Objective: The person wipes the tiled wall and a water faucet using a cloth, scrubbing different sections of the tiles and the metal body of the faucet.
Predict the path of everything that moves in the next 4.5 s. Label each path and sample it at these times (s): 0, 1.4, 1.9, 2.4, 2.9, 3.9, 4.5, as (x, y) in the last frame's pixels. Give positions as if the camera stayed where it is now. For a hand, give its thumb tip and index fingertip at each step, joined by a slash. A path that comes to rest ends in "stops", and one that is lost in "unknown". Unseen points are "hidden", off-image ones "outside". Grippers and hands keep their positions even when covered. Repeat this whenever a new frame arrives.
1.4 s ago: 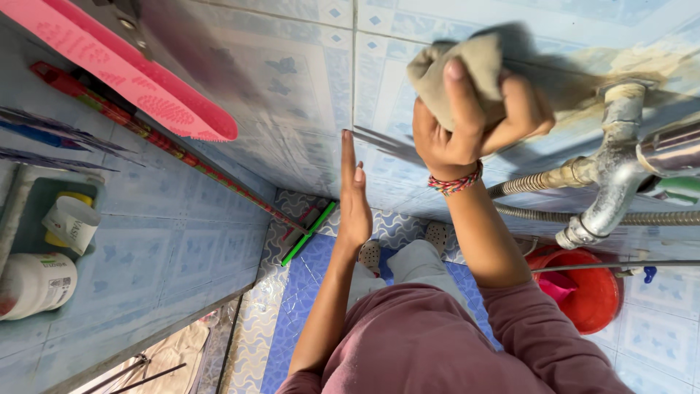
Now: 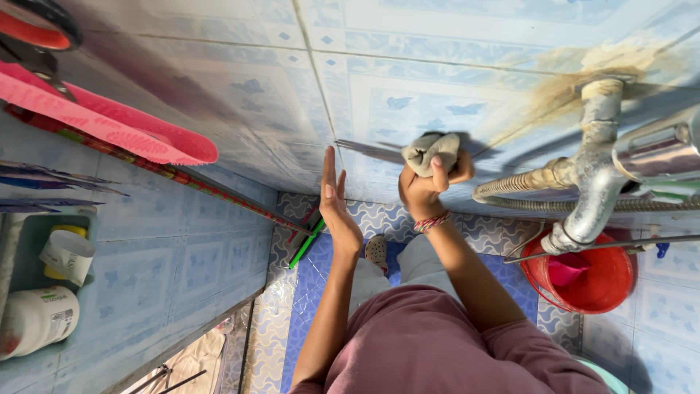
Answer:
beige cleaning cloth: (431, 152) (372, 150) (314, 134) (285, 89) (254, 163) (260, 159) (321, 128)
left hand: (326, 185)/(326, 149) (307, 194)/(312, 162) (292, 204)/(298, 174) (258, 222)/(265, 195) (230, 247)/(239, 222) (232, 233)/(243, 211) (265, 201)/(277, 184)
right hand: (414, 147)/(442, 159) (355, 161)/(351, 159) (303, 148)/(292, 143) (275, 111)/(269, 112) (260, 173)/(252, 168) (266, 169)/(258, 166) (309, 141)/(306, 138)

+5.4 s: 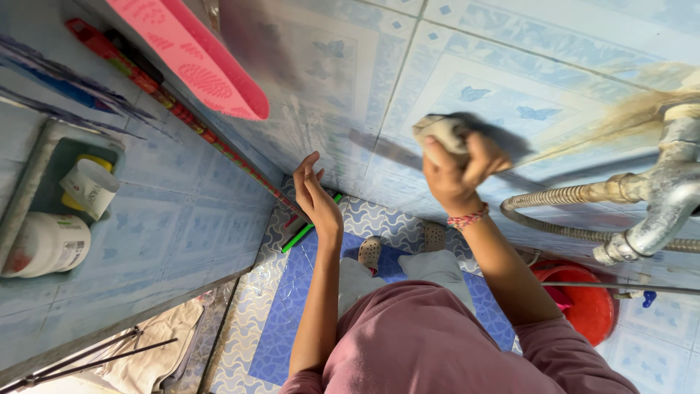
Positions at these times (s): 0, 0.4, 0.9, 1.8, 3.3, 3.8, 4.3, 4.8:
beige cleaning cloth: (442, 134) (384, 150) (450, 124) (470, 130) (459, 177) (439, 175) (397, 165) (476, 174)
left hand: (306, 170)/(317, 156) (334, 166)/(344, 153) (361, 165)/(370, 150) (386, 166)/(384, 142) (403, 160)/(381, 126) (365, 180)/(364, 165) (359, 191)/(358, 177) (349, 190)/(350, 176)
right hand: (419, 136)/(424, 138) (382, 162)/(375, 157) (432, 126)/(437, 131) (453, 140)/(457, 140) (452, 185)/(459, 175) (431, 179)/(428, 173) (402, 181)/(390, 172) (462, 180)/(464, 177)

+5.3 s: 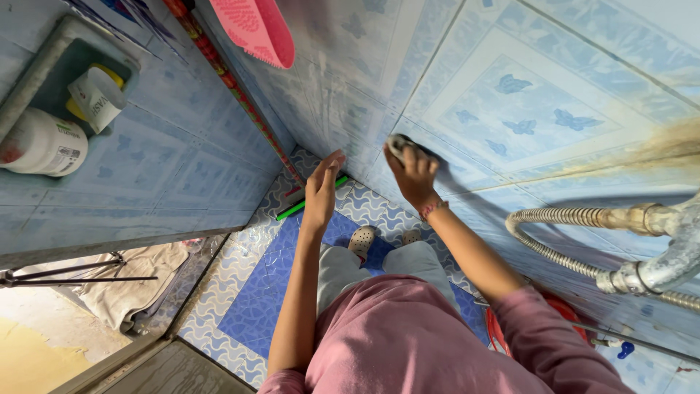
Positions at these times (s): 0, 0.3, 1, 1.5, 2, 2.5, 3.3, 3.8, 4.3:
beige cleaning cloth: (400, 146) (368, 126) (419, 89) (400, 96) (320, 53) (366, 19) (282, 73) (277, 61) (293, 71)
left hand: (333, 163)/(339, 151) (334, 163)/(341, 151) (333, 157)/(341, 144) (327, 153)/(338, 142) (321, 151)/(331, 139) (290, 162)/(300, 149) (284, 168)/(296, 155) stops
right hand: (394, 157)/(386, 146) (368, 143)/(356, 134) (398, 92)/(398, 93) (384, 97)/(381, 98) (307, 65)/(307, 62) (336, 42)/(324, 37) (289, 92)/(281, 82) (274, 76)/(273, 71) (295, 93)/(288, 85)

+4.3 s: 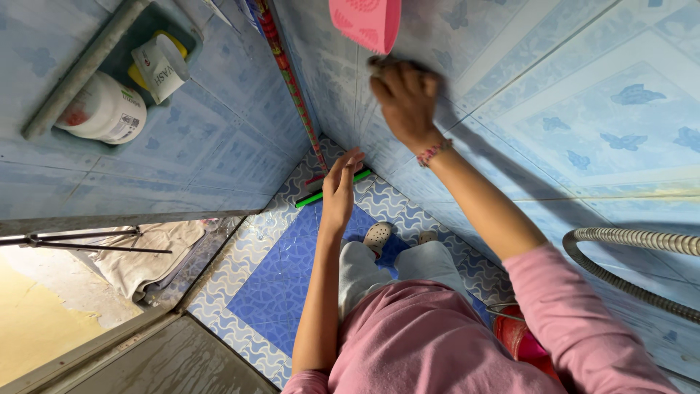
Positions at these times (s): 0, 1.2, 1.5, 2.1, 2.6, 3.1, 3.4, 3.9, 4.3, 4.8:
beige cleaning cloth: (383, 66) (405, 64) (389, 59) (378, 71) (419, 87) (371, 70) (379, 72) (402, 83) (365, 68) (403, 92)
left hand: (350, 162)/(358, 150) (423, 64)/(389, 59) (406, 51)/(389, 52) (393, 68)/(375, 67) (430, 80)/(410, 82) (382, 57)/(360, 53) (394, 64)/(370, 58) (415, 80)/(392, 73) (374, 63)/(356, 57) (414, 85)/(397, 77)
right hand: (379, 88)/(375, 79) (532, 129)/(528, 122) (522, 127)/(520, 122) (526, 125)/(519, 120) (523, 122)/(519, 116) (522, 126)/(517, 119) (521, 122)/(516, 116) (522, 123)/(516, 116) (516, 119)/(510, 112) (521, 123)/(514, 117)

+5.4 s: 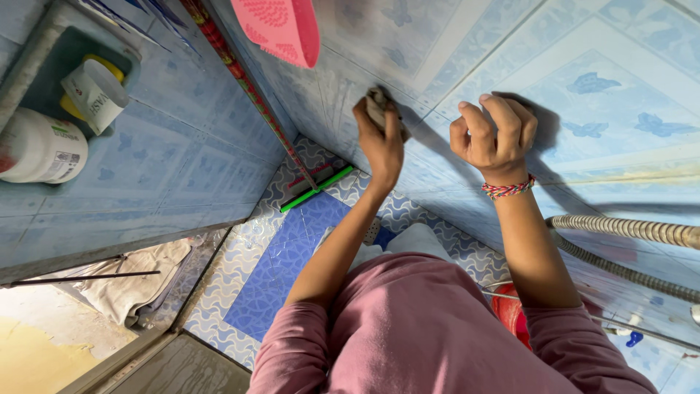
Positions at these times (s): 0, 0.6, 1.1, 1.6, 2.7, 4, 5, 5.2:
beige cleaning cloth: (381, 111) (321, 83) (364, 101) (348, 96) (367, 110) (367, 118) (355, 123) (377, 135)
left hand: (383, 105)/(364, 94) (328, 75)/(314, 70) (375, 97)/(357, 90) (355, 89)/(341, 87) (374, 102)/(354, 98) (372, 109)/(357, 109) (351, 110)/(364, 124) (364, 118)/(371, 129)

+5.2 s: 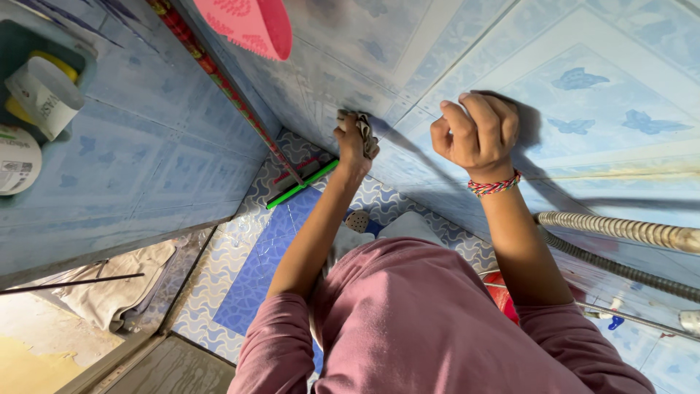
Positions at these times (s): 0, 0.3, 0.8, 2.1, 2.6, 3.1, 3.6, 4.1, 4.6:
beige cleaning cloth: (360, 129) (338, 110) (311, 102) (436, 116) (460, 153) (581, 141) (551, 143) outside (588, 176)
left hand: (346, 113)/(354, 123) (319, 93)/(334, 105) (305, 92)/(302, 112) (455, 117)/(428, 122) (476, 150)/(448, 144) (596, 151)/(585, 138) (568, 157)/(569, 135) outside (610, 200)/(593, 160)
right hand: (454, 109)/(449, 101) (454, 111)/(448, 104) (457, 109)/(451, 101) (503, 190)/(516, 178) (514, 235)/(525, 228) (525, 264)/(531, 257) (591, 274)/(602, 268) (661, 253)/(689, 249) outside

